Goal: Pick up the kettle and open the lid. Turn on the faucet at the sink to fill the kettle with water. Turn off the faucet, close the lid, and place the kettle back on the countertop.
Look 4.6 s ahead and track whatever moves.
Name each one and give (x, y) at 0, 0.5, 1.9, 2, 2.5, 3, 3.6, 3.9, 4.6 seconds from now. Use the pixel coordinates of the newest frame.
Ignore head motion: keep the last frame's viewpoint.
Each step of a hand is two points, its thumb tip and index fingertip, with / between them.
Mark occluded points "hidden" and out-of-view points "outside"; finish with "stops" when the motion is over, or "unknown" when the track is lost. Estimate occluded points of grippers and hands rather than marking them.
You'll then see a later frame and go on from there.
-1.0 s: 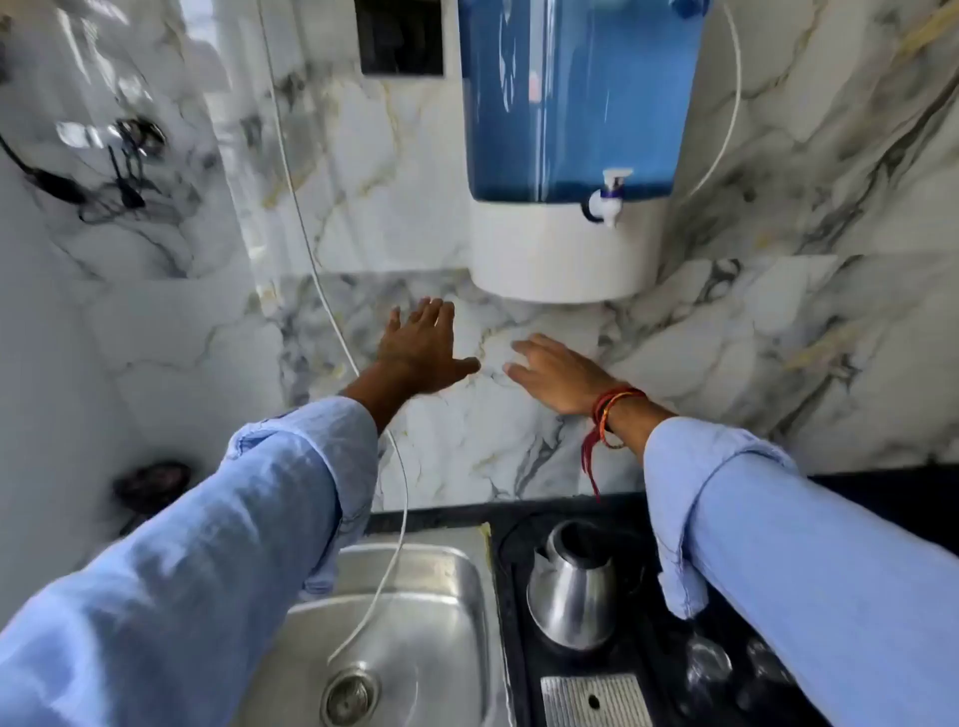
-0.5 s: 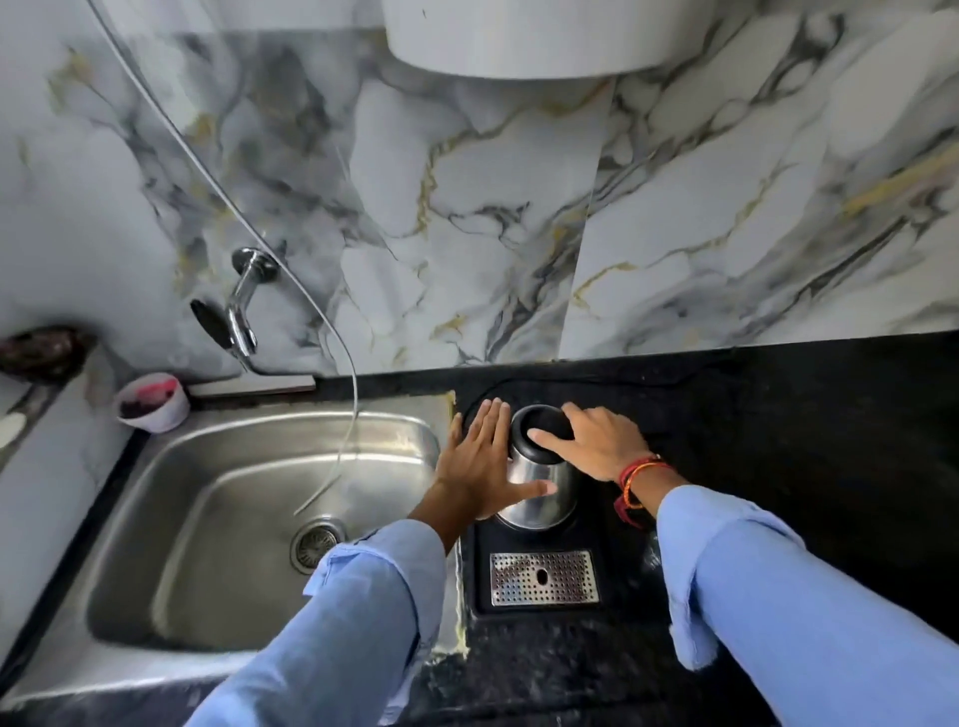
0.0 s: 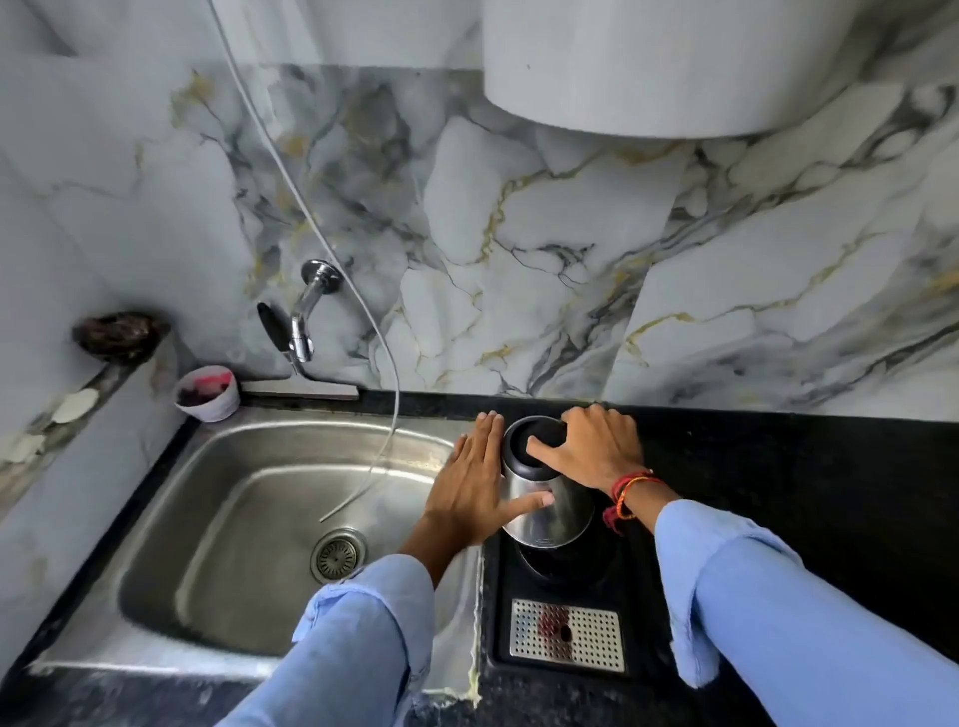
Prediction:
steel electric kettle with black lid: (545, 487) (342, 458) (271, 408) (272, 408) (271, 409) (267, 411) stops
left hand: (552, 495)/(496, 415) (352, 450)/(328, 389) (290, 406)/(274, 352) (288, 406)/(274, 352) (290, 407)/(274, 352) (288, 408)/(272, 354) (284, 408)/(269, 353) (284, 398)/(274, 353) (290, 348)/(292, 370)
right hand: (526, 443)/(570, 448) (418, 402)/(416, 389) (345, 360)/(351, 358) (345, 354)/(352, 363) (345, 360)/(354, 357) (344, 365)/(351, 356) (348, 366)/(350, 352) (348, 368)/(350, 353) (324, 350)/(342, 390)

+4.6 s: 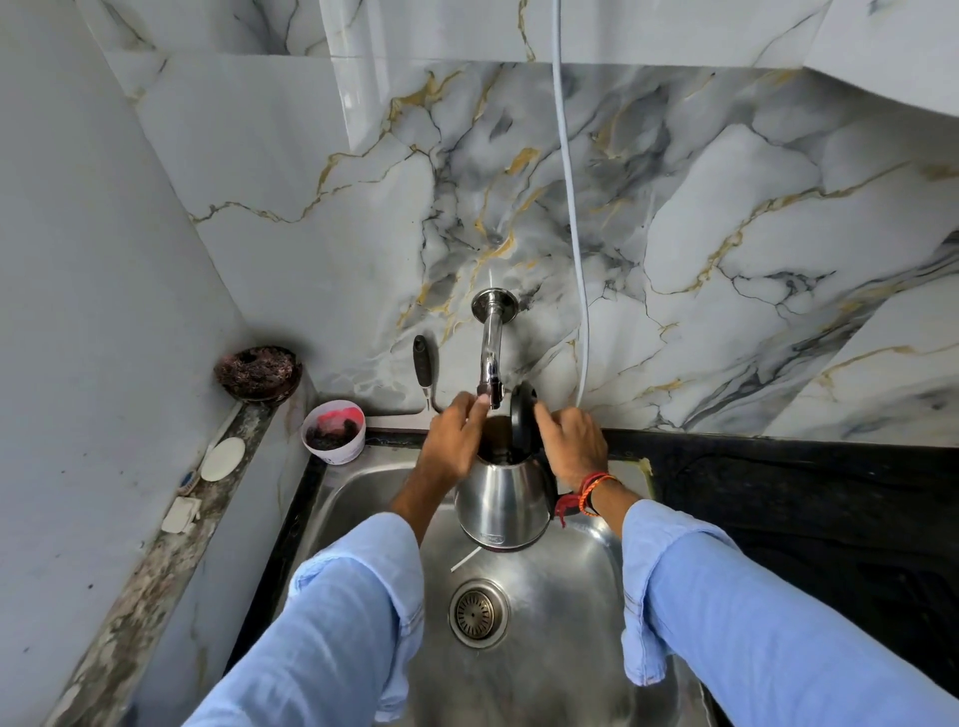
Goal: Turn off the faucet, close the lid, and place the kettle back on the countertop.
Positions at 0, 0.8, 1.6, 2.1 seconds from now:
steel electric kettle with black lid: (503, 487) (811, 540) outside outside
left hand: (489, 396)/(485, 420) (808, 507)/(702, 393) outside/(844, 507) outside
right hand: (535, 399)/(549, 444) (768, 426)/(802, 467) (923, 530)/(945, 575) outside

